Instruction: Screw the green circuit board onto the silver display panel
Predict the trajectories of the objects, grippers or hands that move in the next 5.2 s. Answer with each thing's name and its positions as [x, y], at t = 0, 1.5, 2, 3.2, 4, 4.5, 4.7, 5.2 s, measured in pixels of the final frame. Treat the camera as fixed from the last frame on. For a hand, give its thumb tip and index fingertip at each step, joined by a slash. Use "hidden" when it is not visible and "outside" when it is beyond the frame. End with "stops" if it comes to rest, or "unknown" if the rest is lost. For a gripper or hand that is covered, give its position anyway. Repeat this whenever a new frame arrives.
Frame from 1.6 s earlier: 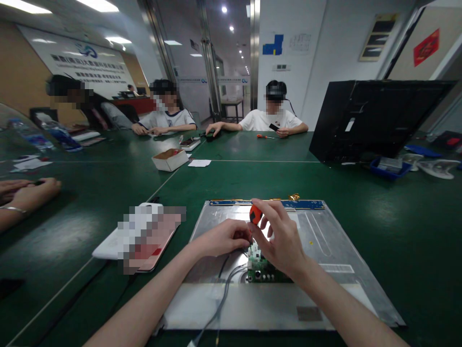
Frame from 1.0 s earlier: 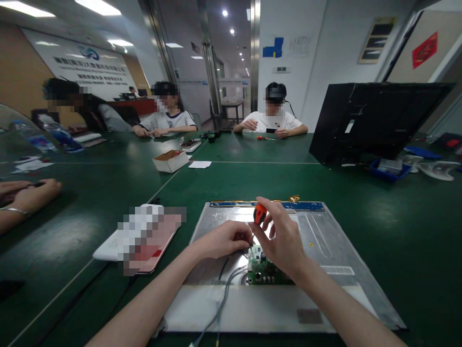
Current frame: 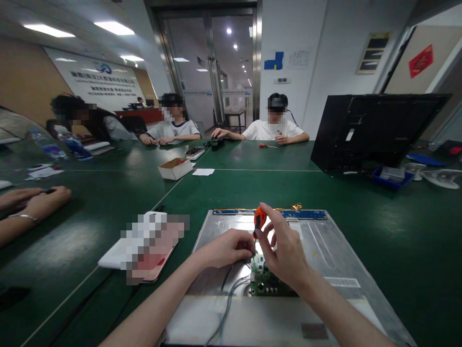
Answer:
orange and black screwdriver: [259, 222] [264, 223] [259, 225] stops
right hand: [261, 232]/[259, 207] [262, 232]/[262, 207] [259, 232]/[256, 208] [259, 233]/[257, 211] [258, 234]/[254, 216] [258, 235]/[260, 212] [259, 233]/[257, 218] [259, 235]/[260, 211]

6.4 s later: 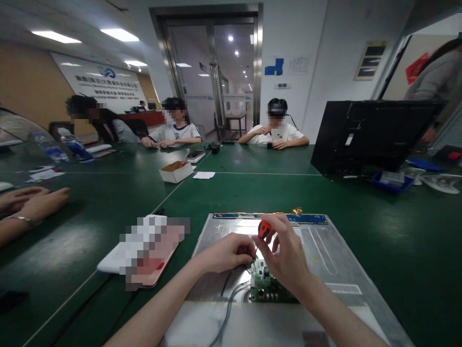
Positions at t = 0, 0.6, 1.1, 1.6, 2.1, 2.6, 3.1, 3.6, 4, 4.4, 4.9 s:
right hand: [260, 236]/[259, 220] [261, 236]/[263, 213] [260, 237]/[256, 213] [260, 238]/[262, 217] [263, 236]/[261, 212] [262, 235]/[260, 219] [262, 236]/[264, 215] [263, 235]/[263, 216] [262, 235]/[262, 210] [263, 235]/[262, 209] [260, 236]/[256, 214]

